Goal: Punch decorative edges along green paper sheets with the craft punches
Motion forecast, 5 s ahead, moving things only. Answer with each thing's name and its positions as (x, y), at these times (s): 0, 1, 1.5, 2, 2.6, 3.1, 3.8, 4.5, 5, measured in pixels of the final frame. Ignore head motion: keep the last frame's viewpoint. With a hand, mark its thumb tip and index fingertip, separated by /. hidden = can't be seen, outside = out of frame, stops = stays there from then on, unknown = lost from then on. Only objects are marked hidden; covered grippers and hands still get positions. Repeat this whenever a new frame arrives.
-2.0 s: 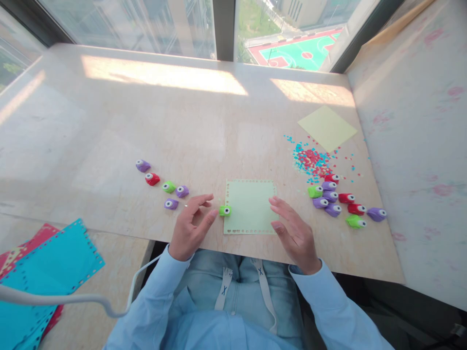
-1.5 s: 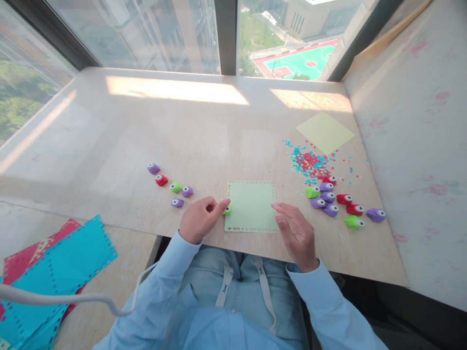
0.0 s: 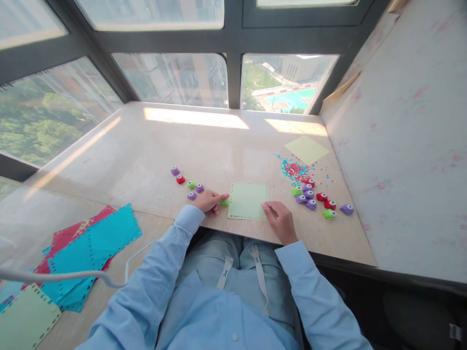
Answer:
green craft punch: (225, 201) (222, 202) (220, 202) (218, 199) (208, 196) (200, 193) stops
left hand: (231, 195)/(217, 206) (220, 197)/(211, 210) (218, 194)/(214, 202) (220, 202)/(222, 194) (206, 199)/(214, 194) (206, 201)/(215, 200) stops
right hand: (264, 206)/(262, 208) (273, 200)/(270, 201) stops

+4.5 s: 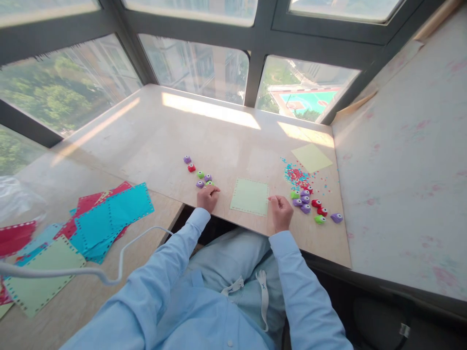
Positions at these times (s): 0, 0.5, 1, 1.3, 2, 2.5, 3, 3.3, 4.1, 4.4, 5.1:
green craft punch: (209, 184) (209, 184) (209, 184) (209, 184) (202, 176) (200, 172) (198, 168) stops
green craft punch: (200, 175) (200, 175) (200, 175) (200, 175) (200, 175) (193, 166) stops
purple craft punch: (208, 178) (208, 178) (208, 178) (208, 178) (206, 172) (204, 166) stops
purple craft punch: (200, 184) (200, 184) (200, 184) (200, 184) (195, 181) (191, 174) stops
left hand: (213, 192)/(219, 193) (213, 192)/(219, 194) (212, 192)/(218, 193) (211, 190)/(216, 188) (217, 185)/(218, 184) (209, 173)/(210, 169) (210, 176)/(212, 174) (210, 176)/(213, 174) (214, 183)/(217, 182) (215, 185)/(219, 184) (226, 189)/(227, 189)
right hand: (274, 197)/(270, 199) (273, 198)/(269, 200) (270, 199)/(267, 201) (270, 199)/(267, 202) (268, 200)/(267, 203) (269, 199)/(267, 202) (269, 198)/(267, 202) (269, 199)/(267, 202) (277, 214)/(274, 215) stops

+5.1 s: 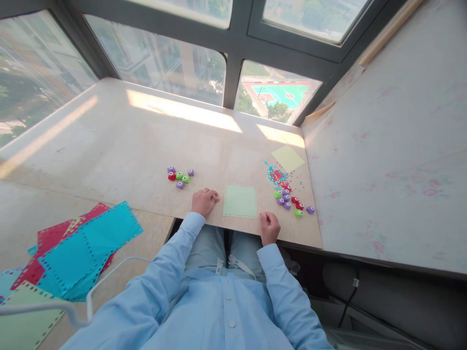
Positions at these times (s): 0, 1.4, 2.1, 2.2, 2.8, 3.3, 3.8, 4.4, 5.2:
left hand: (216, 197)/(217, 197) (273, 173)/(270, 177) (259, 171)/(256, 172) (258, 172)/(256, 174) (234, 180)/(232, 180) (220, 186)/(220, 185) (220, 193)/(220, 195) (215, 189)/(216, 189) (222, 187)/(217, 188)

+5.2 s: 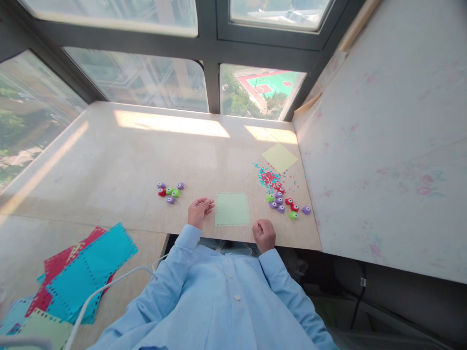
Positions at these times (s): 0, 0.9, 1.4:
left hand: (211, 199)/(207, 200) (261, 185)/(255, 184) (233, 195)/(233, 193)

